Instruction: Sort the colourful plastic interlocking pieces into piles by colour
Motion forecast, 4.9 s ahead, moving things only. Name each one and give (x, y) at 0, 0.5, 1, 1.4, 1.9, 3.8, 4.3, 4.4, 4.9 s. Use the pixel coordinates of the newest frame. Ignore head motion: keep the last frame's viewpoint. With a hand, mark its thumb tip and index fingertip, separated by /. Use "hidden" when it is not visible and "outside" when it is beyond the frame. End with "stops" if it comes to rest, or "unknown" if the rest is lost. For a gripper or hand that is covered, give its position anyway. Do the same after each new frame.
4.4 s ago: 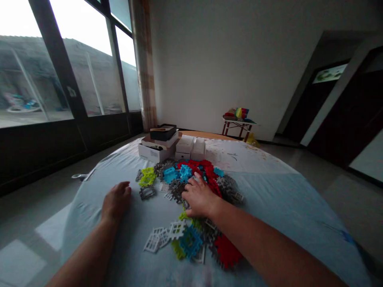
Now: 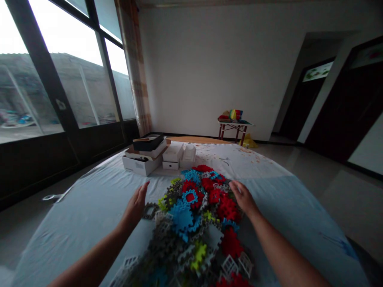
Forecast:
pile of colourful plastic interlocking pieces: (196, 223) (199, 213) (199, 213) (199, 213) (199, 213) (195, 211) (191, 209) stops
large open white box with nested boxes: (145, 157) (145, 157) (150, 153) (159, 151) (169, 151) (180, 151) stops
small white box with black dot: (172, 156) (172, 156) (173, 155) (179, 155) (188, 155) (200, 155) stops
narrow white box with plastic tray: (189, 155) (189, 155) (189, 155) (193, 155) (201, 155) (214, 157) (216, 153) (216, 155) (213, 159)
right hand: (230, 185)/(230, 182) (239, 183)/(237, 184) (234, 185)/(233, 185) (233, 184)/(232, 185) (231, 184)/(232, 185) (198, 172)/(200, 177) (202, 158)/(203, 159) (211, 163)/(211, 161) (219, 167)/(217, 164)

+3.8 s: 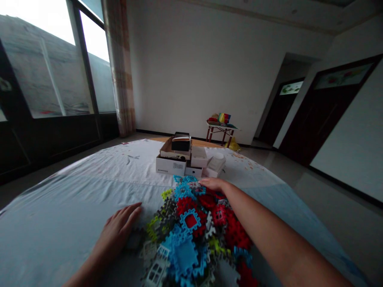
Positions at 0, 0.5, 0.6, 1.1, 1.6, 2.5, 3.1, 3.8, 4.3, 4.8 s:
pile of colourful plastic interlocking pieces: (194, 233) (192, 234) (192, 234) (192, 234) (185, 235) (188, 246) (196, 266) (182, 272) (194, 281) (184, 270)
left hand: (137, 211)/(142, 206) (132, 209)/(140, 205) (131, 209)/(140, 206) (131, 208)/(140, 206) (132, 210)/(141, 207) (136, 210)/(145, 204) (154, 219)/(156, 201) (120, 217)/(128, 212) (126, 218)/(129, 212) (127, 222)/(132, 212)
right hand: (197, 183)/(198, 189) (202, 166)/(201, 166) (210, 171)/(210, 169) (218, 176)/(215, 171) (176, 180)/(178, 179) (188, 190)/(191, 192) (231, 249)/(228, 202) (186, 281)/(179, 231) outside/(236, 239) (201, 232)/(206, 205)

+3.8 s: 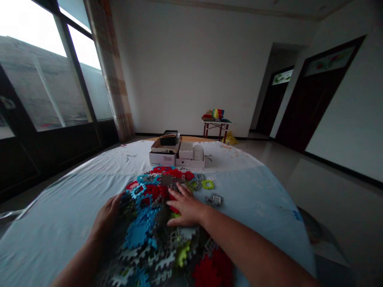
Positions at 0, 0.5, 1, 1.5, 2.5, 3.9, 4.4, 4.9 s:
pile of colourful plastic interlocking pieces: (165, 223) (171, 225) (167, 223) (163, 222) (162, 227) (162, 219) (158, 224) (156, 223)
left hand: (121, 195)/(127, 194) (125, 196)/(128, 195) (127, 199)/(130, 194) (129, 198)/(137, 192) (129, 198)/(137, 190) (112, 202)/(120, 194) unknown
right hand: (167, 227)/(165, 201) (212, 248)/(205, 202) (182, 201)/(189, 185) (161, 212)/(157, 194) (191, 209)/(194, 191) (206, 216)/(205, 190) (203, 259)/(196, 206) (194, 209)/(186, 195)

